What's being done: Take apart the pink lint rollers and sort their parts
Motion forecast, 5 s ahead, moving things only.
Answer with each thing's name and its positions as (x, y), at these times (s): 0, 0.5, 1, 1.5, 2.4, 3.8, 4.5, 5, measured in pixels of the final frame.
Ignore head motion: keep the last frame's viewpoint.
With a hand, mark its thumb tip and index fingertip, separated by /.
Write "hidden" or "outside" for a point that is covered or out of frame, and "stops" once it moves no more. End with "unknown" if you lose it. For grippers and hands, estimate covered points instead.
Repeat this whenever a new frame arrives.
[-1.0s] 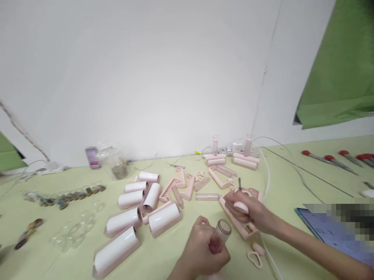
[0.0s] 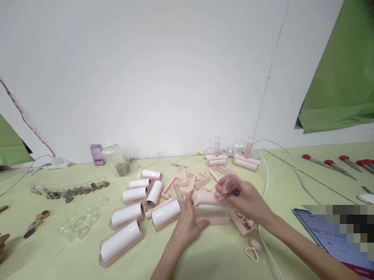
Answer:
thin metal prying tool: (233, 193) (254, 225) (249, 203) (238, 208) (219, 217) (209, 184) (213, 185) (225, 189)
white adhesive roll: (210, 209) (204, 228) hidden hidden (197, 217) (196, 180) (200, 181) (197, 186)
pink roller frame: (209, 199) (216, 228) hidden hidden (203, 206) (203, 179) (206, 185) (203, 189)
translucent pink handle tube: (223, 192) (231, 220) (273, 208) hidden hidden hidden hidden hidden
left hand: (206, 221)/(193, 191) (215, 213)/(212, 215) unknown
right hand: (217, 190)/(220, 194) (226, 211)/(230, 221) (222, 183)/(226, 186) (215, 185)/(214, 179) (217, 218)/(205, 200) (204, 179)/(197, 173) (202, 180)/(201, 179) (219, 183)/(216, 188)

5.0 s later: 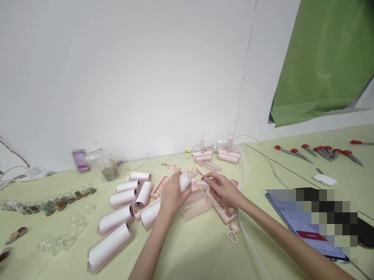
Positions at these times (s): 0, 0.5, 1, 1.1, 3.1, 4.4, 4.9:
thin metal prying tool: (209, 183) (208, 211) (208, 211) (208, 212) hidden (246, 194) (261, 188)
white adhesive roll: (183, 183) (184, 206) (184, 207) (184, 208) (194, 218) (189, 222) (189, 222)
left hand: (188, 185)/(182, 172) (189, 206)/(183, 194) (189, 208)/(183, 195) (189, 209)/(184, 197) (197, 222)/(199, 205) unknown
right hand: (203, 178)/(201, 183) (206, 211)/(200, 218) (207, 212)/(206, 223) (207, 212)/(210, 227) unknown

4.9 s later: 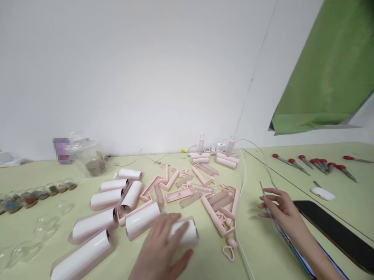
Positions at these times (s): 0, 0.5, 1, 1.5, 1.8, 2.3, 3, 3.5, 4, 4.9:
thin metal prying tool: (266, 201) (248, 208) (258, 215) stops
white adhesive roll: (184, 231) (179, 233) (188, 218) (204, 218) (217, 205) (211, 217) (202, 242) (209, 250) (186, 212) (199, 213)
translucent pink roller cover: (188, 239) (180, 240) (190, 226) (190, 211) (187, 211) (189, 233) stops
left hand: (189, 250)/(192, 226) (169, 250)/(165, 221) (189, 194)/(181, 191) (194, 179)/(183, 192) (178, 199)/(172, 185) (193, 212)/(187, 192) (179, 205)/(184, 201) (188, 217)/(198, 214) (171, 211)/(178, 201) (179, 214)/(179, 201)
right hand: (260, 198)/(261, 192) (251, 212)/(245, 211) (204, 197)/(193, 188) (203, 199)/(192, 210) (218, 189)/(205, 191) (208, 194)/(193, 200) (190, 219)/(187, 226) (192, 223)/(187, 220) unknown

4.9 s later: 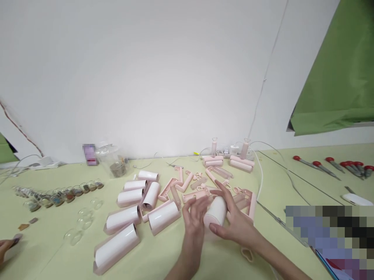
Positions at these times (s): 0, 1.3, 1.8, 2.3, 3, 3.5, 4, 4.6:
white adhesive roll: (216, 214) (194, 217) (201, 222) (212, 249) outside (214, 250) (211, 221) (212, 241)
pink roller frame: (196, 196) (210, 227) (217, 231) (228, 253) outside (222, 248) (213, 212) (210, 231)
translucent pink roller cover: (209, 233) (209, 233) (209, 233) (209, 233) (209, 233) (209, 233) (207, 233) (212, 246)
left hand: (198, 211)/(197, 201) (189, 199)/(184, 191) (201, 204)/(191, 191) (237, 274)/(226, 237) outside unknown
right hand: (210, 228)/(216, 183) (204, 196)/(201, 195) (209, 197)/(206, 195) (228, 256)/(222, 241) outside outside/(246, 262) (219, 223)/(213, 204) (213, 194)/(208, 194)

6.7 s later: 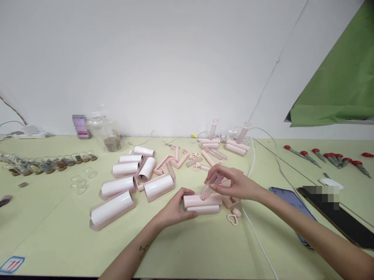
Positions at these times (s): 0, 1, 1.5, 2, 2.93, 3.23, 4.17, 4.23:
white adhesive roll: (203, 208) (207, 210) (205, 213) (208, 211) hidden hidden (198, 214) (198, 216)
pink roller frame: (203, 200) (210, 200) (209, 204) (212, 203) (195, 201) (194, 200) (197, 206) (197, 208)
translucent pink roller cover: (203, 212) (207, 214) (204, 217) (208, 213) hidden hidden (199, 217) (199, 219)
translucent pink handle tube: (210, 187) (208, 188) (208, 188) (211, 186) hidden hidden (202, 195) (202, 196)
pink heart-loop handle cap: hidden (198, 166) (196, 155) (216, 175) (214, 174) (213, 176) (206, 183) (206, 183)
left hand: (197, 216)/(194, 196) (209, 201)/(196, 169) (223, 187)/(210, 193) (225, 196)/(211, 193) (215, 182)/(212, 189) (210, 186)/(208, 193) (188, 224)/(185, 202) (188, 223)/(183, 200)
right hand: (212, 186)/(209, 182) (200, 163)/(201, 165) (198, 161)/(196, 162) (211, 184)/(210, 182) (203, 188)/(188, 187) (201, 191)/(190, 188) (215, 182)/(204, 170) (214, 200)/(201, 181)

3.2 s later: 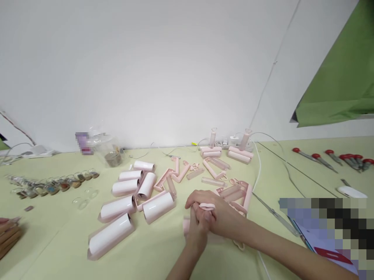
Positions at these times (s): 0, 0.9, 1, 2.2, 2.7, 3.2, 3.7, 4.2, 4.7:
white adhesive roll: hidden (200, 238) (199, 240) (231, 161) (231, 158) stops
pink roller frame: (192, 227) (198, 229) (198, 232) (232, 157) (232, 152) stops
translucent pink roller cover: hidden (200, 242) (200, 243) (230, 163) (231, 160) stops
translucent pink handle tube: hidden (200, 221) (201, 222) (239, 146) (236, 143) stops
pink heart-loop handle cap: (207, 207) (203, 208) (204, 208) (242, 137) (238, 134) stops
white adhesive roll: (158, 206) (158, 206) (158, 206) (158, 206) (158, 206) (160, 205) (179, 218) (213, 200) (219, 199)
translucent pink roller cover: (160, 215) (160, 215) (160, 215) hidden hidden (165, 209) (180, 224) (204, 199) (193, 193)
left hand: (209, 209)/(208, 214) (190, 249)/(185, 223) (189, 248)/(184, 220) (219, 167)/(217, 162) (206, 154)/(204, 147) (164, 208)/(164, 189) (178, 222)/(164, 200) (212, 183)/(205, 176) (189, 182)/(187, 175)
right hand: (199, 215)/(188, 213) (216, 201)/(204, 187) (216, 222)/(201, 200) (233, 156)/(231, 152) (235, 154)/(233, 149) (190, 191)/(182, 191) (184, 221)/(182, 212) (215, 191)/(202, 190) (216, 189)/(207, 188)

